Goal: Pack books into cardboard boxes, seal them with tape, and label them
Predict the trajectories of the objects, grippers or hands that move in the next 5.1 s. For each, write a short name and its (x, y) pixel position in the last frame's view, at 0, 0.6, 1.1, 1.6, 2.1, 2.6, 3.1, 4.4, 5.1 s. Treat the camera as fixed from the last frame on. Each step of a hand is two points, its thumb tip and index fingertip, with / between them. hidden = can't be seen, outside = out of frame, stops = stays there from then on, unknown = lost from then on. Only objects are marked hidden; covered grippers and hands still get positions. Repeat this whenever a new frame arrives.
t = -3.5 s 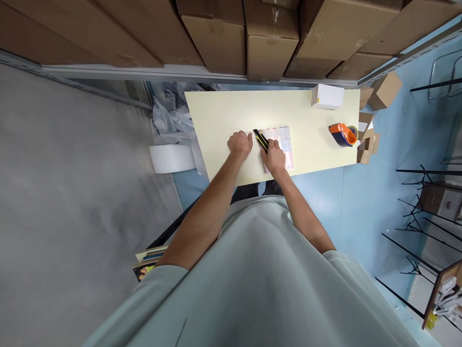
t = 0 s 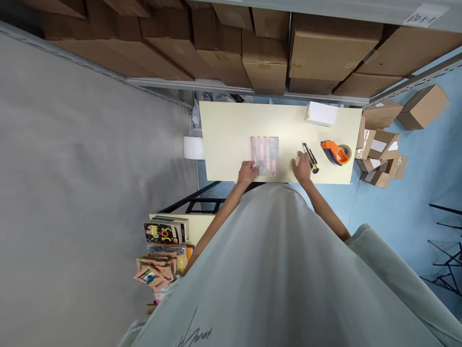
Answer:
pink book in bubble wrap: (265, 155) (264, 158) (281, 169) (269, 172) (247, 170) (243, 160) (255, 174) (227, 157) (213, 124)
left hand: (256, 168)/(256, 163) (250, 171)/(247, 161) (254, 162)/(256, 158) (246, 170)/(247, 171) (219, 173)/(235, 164) (239, 171)/(243, 159) (232, 169)/(231, 150) (195, 154)/(211, 153) (205, 131)/(203, 122)
right hand: (294, 160)/(296, 154) (269, 163)/(270, 164) (284, 177)/(289, 177) (274, 182)/(281, 177) (255, 178)/(262, 163) (247, 173)/(260, 155) (267, 173)/(265, 167) (227, 153)/(234, 155) (215, 123)/(223, 123)

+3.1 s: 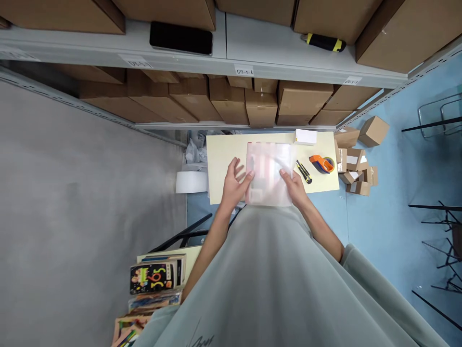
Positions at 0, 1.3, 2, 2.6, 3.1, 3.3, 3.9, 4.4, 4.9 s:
pink book in bubble wrap: (269, 174) (242, 169) (219, 152) stops
small scrap of clear plastic: hidden hidden hidden (202, 176) (208, 236) (205, 266) hidden hidden hidden
left hand: (254, 171)/(247, 161) (217, 169)/(225, 170) (213, 158)/(210, 152) (203, 175)/(208, 175) (198, 243)/(205, 237) (194, 279)/(200, 270) outside outside outside
right hand: (281, 168)/(275, 170) (245, 164)/(246, 168) (223, 150)/(228, 150) (222, 162)/(226, 159) (218, 218)/(219, 212) (208, 252)/(209, 243) outside outside outside

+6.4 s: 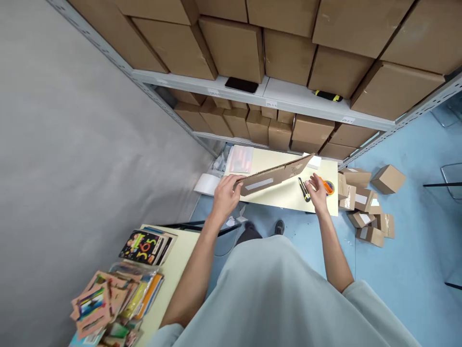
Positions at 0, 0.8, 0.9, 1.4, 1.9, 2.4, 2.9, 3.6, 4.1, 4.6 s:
brown cardboard box with white label: (273, 176) (262, 174) (261, 174) (263, 177) (261, 177) (269, 175) (273, 171) (273, 171) (272, 172) (270, 178)
left hand: (240, 182)/(245, 180) (240, 172)/(244, 169) (241, 171)/(244, 169) (238, 173)/(241, 173) (237, 166)/(235, 165) (246, 167)/(245, 166) (260, 177)/(259, 169) (256, 168)/(252, 151) (255, 164)/(255, 165) (253, 167)/(252, 167)
right hand: (306, 181)/(312, 173) (288, 174)/(299, 176) (288, 175)/(299, 177) (288, 173)/(293, 181) (285, 171)/(292, 168) (293, 175)/(294, 177) (280, 176)/(283, 175) (289, 169)/(295, 158) (290, 167)/(291, 170) (286, 171)/(292, 171)

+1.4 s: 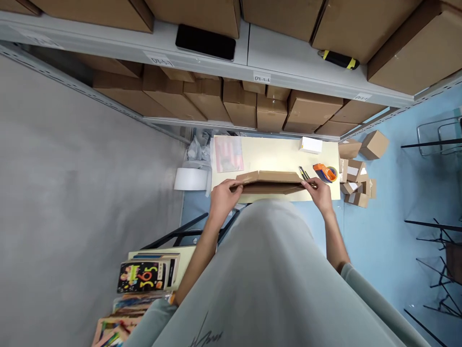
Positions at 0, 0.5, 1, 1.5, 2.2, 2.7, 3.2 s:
brown cardboard box with white label: (269, 182) (267, 181) (276, 178) (279, 172) (278, 172) (278, 173) (274, 177)
left hand: (240, 186)/(243, 184) (236, 178)/(233, 176) (248, 178)/(246, 174) (269, 188)/(264, 176) (260, 175)/(250, 154) (258, 171)/(257, 170) (254, 172)/(249, 167)
right hand: (303, 180)/(305, 184) (297, 176)/(301, 167) (306, 178)/(305, 178) (292, 183)/(292, 177) (299, 170)/(303, 154) (301, 170)/(299, 169) (295, 172)/(299, 168)

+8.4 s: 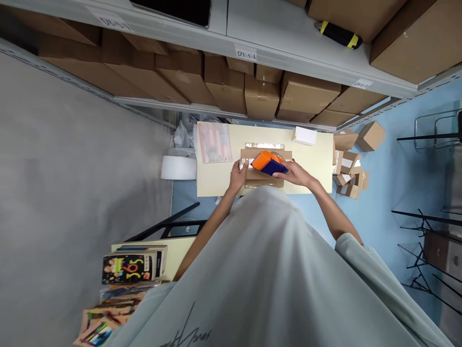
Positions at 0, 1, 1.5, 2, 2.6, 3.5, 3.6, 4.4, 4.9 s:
orange and blue tape dispenser: (270, 164) (266, 170) (266, 170) (266, 174) (270, 181) (280, 163) (279, 163) (283, 164) (289, 165)
left hand: (246, 160)/(246, 160) (249, 166)/(250, 165) (250, 166)/(251, 165) (246, 170)/(249, 171) (243, 175)/(244, 176) (235, 166)/(234, 166) (237, 166)/(235, 166) (262, 175)/(244, 152) (278, 181)/(262, 152)
right hand: (270, 175)/(274, 173) (267, 180)/(273, 179) (267, 180)/(273, 179) (269, 186)/(273, 179) (275, 189)/(280, 183) (280, 173)/(290, 169) (279, 172)/(288, 168) (280, 171)/(287, 167) (288, 172)/(291, 167)

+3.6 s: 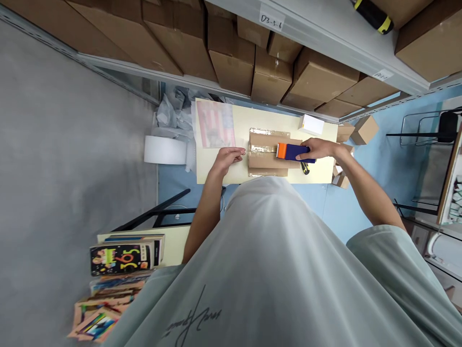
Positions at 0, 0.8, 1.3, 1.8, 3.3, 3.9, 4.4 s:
orange and blue tape dispenser: (295, 151) (294, 152) (298, 154) (323, 155) hidden (323, 151) (323, 151)
left hand: (247, 152)/(244, 152) (273, 162)/(254, 137) (288, 170)/(272, 139) (288, 167)/(270, 138) (288, 168)/(269, 138) (275, 153)/(254, 136) (265, 147)/(253, 140)
right hand: (294, 160)/(302, 158) (293, 160)/(298, 156) (301, 161)/(301, 157) (326, 164)/(328, 163) unknown

